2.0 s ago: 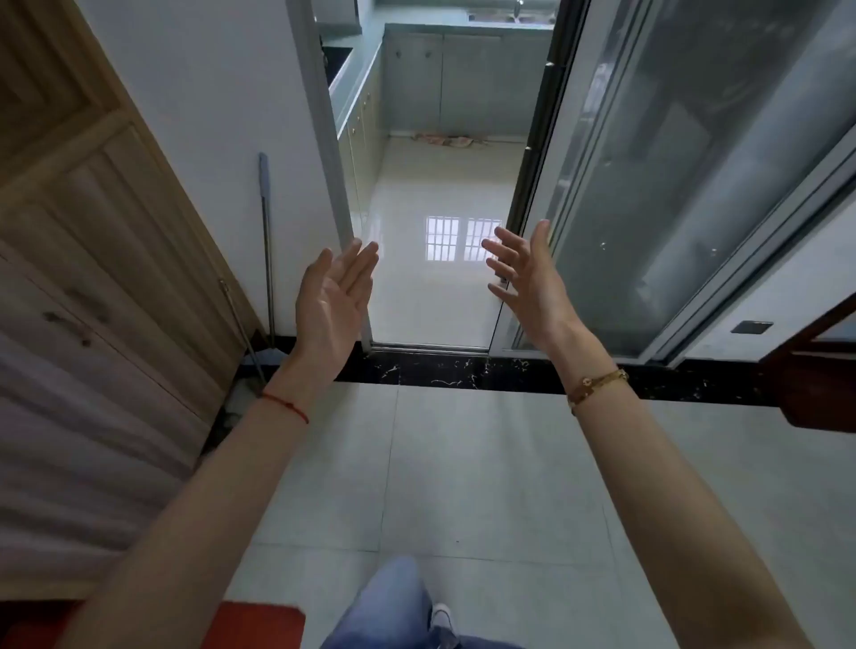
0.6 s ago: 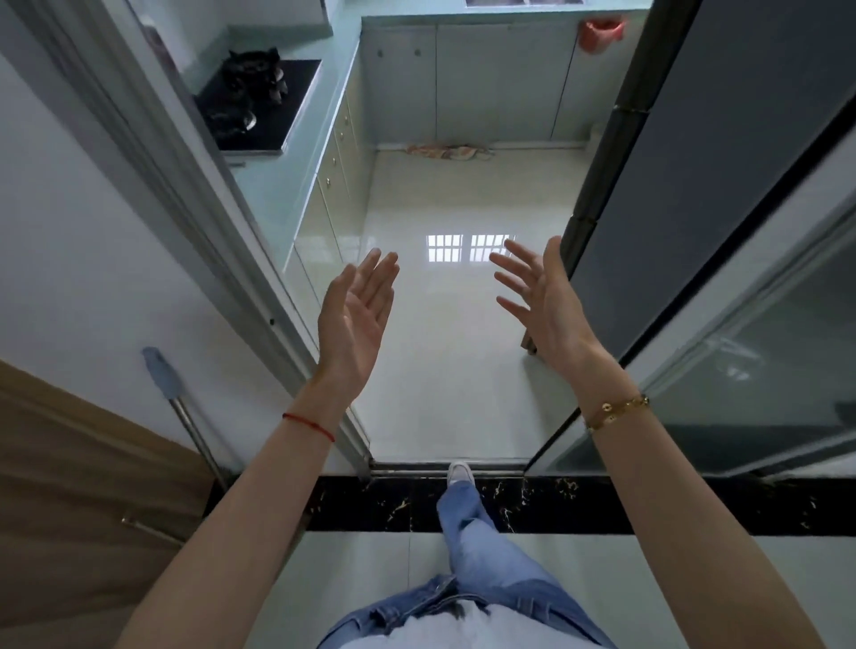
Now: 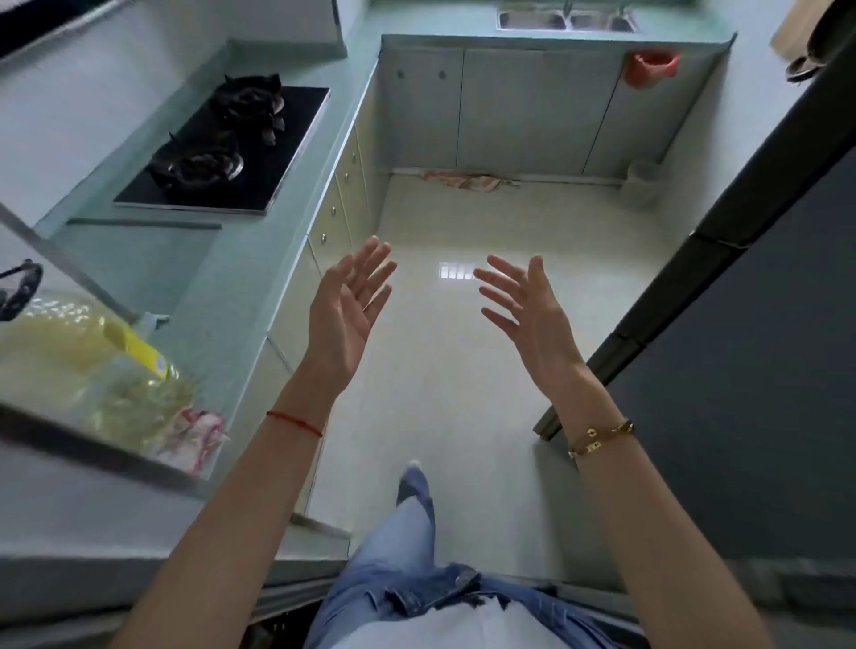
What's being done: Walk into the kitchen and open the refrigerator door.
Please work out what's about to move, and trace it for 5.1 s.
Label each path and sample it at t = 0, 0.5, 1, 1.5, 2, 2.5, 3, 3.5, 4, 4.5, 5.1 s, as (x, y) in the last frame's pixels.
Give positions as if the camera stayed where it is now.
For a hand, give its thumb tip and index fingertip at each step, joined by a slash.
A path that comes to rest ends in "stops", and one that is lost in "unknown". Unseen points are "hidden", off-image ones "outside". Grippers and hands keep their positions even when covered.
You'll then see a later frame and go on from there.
upper refrigerator door: (789, 154) (789, 154) (789, 154) (789, 154) (789, 154) (789, 154) (789, 154) outside outside (712, 82) (581, 130)
left hand: (349, 254)/(379, 236) (401, 93)/(423, 92) (476, 33)/(491, 37) outside outside outside outside outside outside outside (678, 0)/(678, 0)
right hand: (533, 259)/(486, 258) (514, 115)/(493, 114) (551, 56)/(536, 58) (624, 9)/(618, 11) outside/(693, 0) (768, 17)/(777, 23) (830, 9)/(849, 13) outside/(848, 2) outside outside outside

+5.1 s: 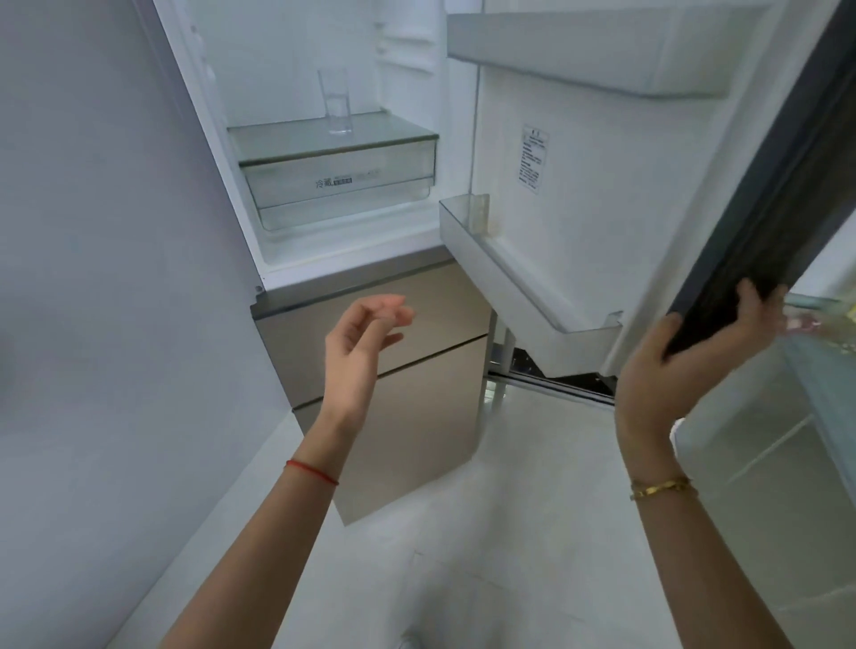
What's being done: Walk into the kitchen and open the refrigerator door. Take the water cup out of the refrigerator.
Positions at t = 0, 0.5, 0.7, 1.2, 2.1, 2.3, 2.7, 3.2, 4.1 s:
upper refrigerator door: (635, 181) (542, 240) stops
clear glass water cup: (336, 102) (336, 102) (336, 102) (336, 102) (336, 102) (336, 99) (337, 98) (328, 84) (372, 168)
left hand: (390, 319)/(403, 309) (367, 283)/(367, 253) (351, 272)/(349, 242) (323, 182)/(326, 169) (339, 105)/(312, 84) (341, 110)/(319, 88) (346, 109)/(326, 93) (336, 95)/(315, 76) (384, 185)/(357, 160)
right hand: (681, 323)/(737, 292) (440, 251)/(436, 235) (431, 231)/(425, 224) (382, 173)/(374, 170) (338, 91)/(351, 84) (337, 93)/(350, 86) (339, 97)/(344, 92) (329, 81)/(335, 77) (377, 171)/(376, 157)

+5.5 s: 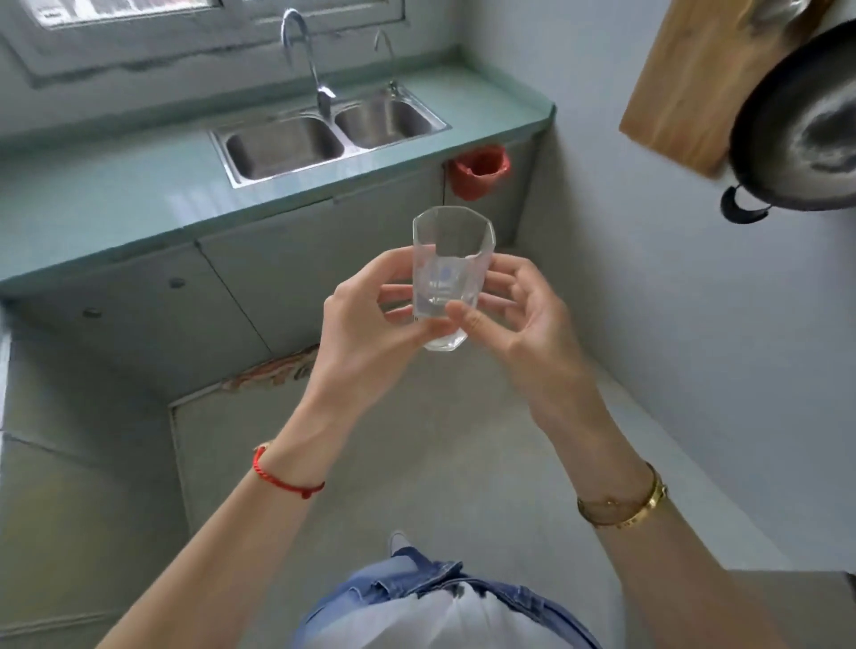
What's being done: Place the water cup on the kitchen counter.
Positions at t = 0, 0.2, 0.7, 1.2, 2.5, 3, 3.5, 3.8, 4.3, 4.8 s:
clear glass water cup: (449, 277) (330, 238) (193, 188) (107, 113) (86, 150) (112, 172) stops
left hand: (462, 319)/(434, 255) (347, 273)/(314, 221) (215, 211)/(177, 170) (130, 130)/(89, 101) (98, 161)/(79, 150) (124, 182)/(107, 176) (128, 190)/(110, 175) (106, 191)/(85, 179) (84, 130)/(86, 123) (139, 61)/(164, 55)
right hand: (447, 304)/(470, 264) (328, 261)/(350, 227) (202, 197)/(207, 177) (120, 118)/(124, 108) (90, 154)/(97, 147) (117, 178)/(122, 169) (122, 183)/(126, 175) (128, 174)/(132, 168) (133, 139)/(136, 138) (187, 71)/(193, 64)

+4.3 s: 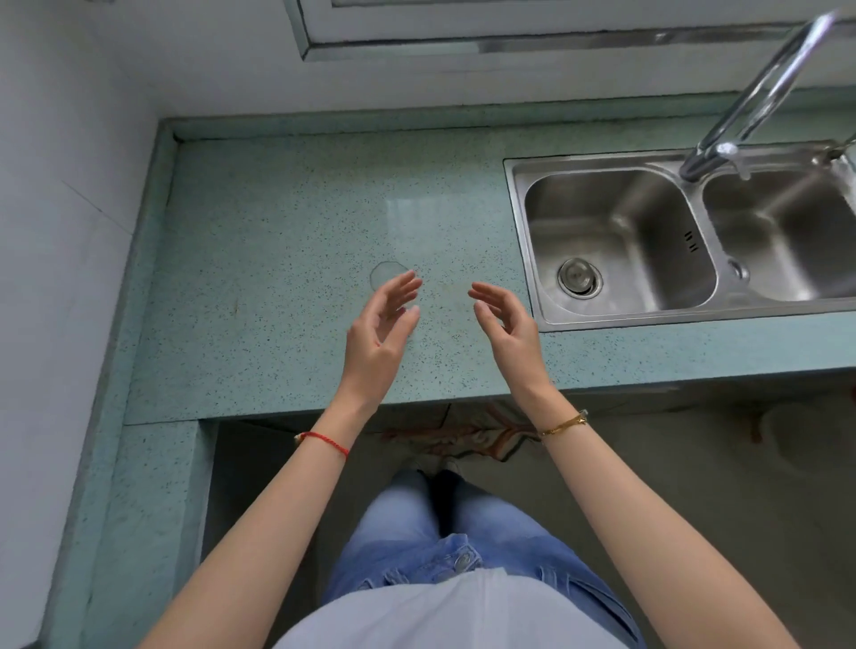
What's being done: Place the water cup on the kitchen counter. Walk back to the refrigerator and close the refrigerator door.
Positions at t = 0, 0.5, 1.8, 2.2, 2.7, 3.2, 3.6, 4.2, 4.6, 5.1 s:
left hand: (418, 308)/(416, 274) (658, 313)/(696, 276) unknown
right hand: (474, 305)/(472, 287) (781, 394)/(791, 359) unknown

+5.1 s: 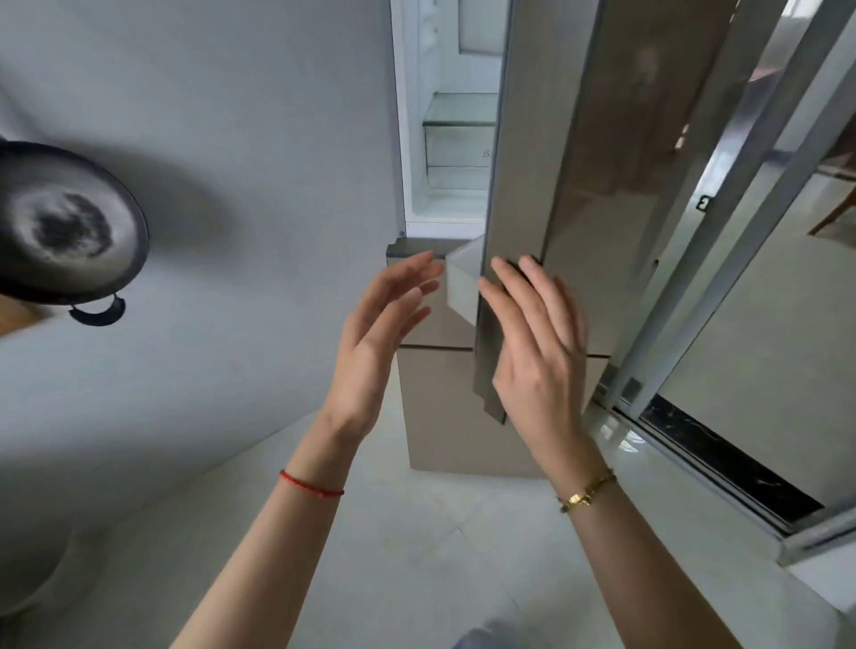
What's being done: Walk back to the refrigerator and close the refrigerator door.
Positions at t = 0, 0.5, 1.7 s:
upper refrigerator door: (588, 174) (522, 125) (510, 114)
left hand: (416, 295)/(431, 263) (365, 228)/(379, 204) (382, 179)/(394, 161)
right hand: (528, 310)/(498, 276) (397, 226)/(430, 174) (409, 172)/(426, 126)

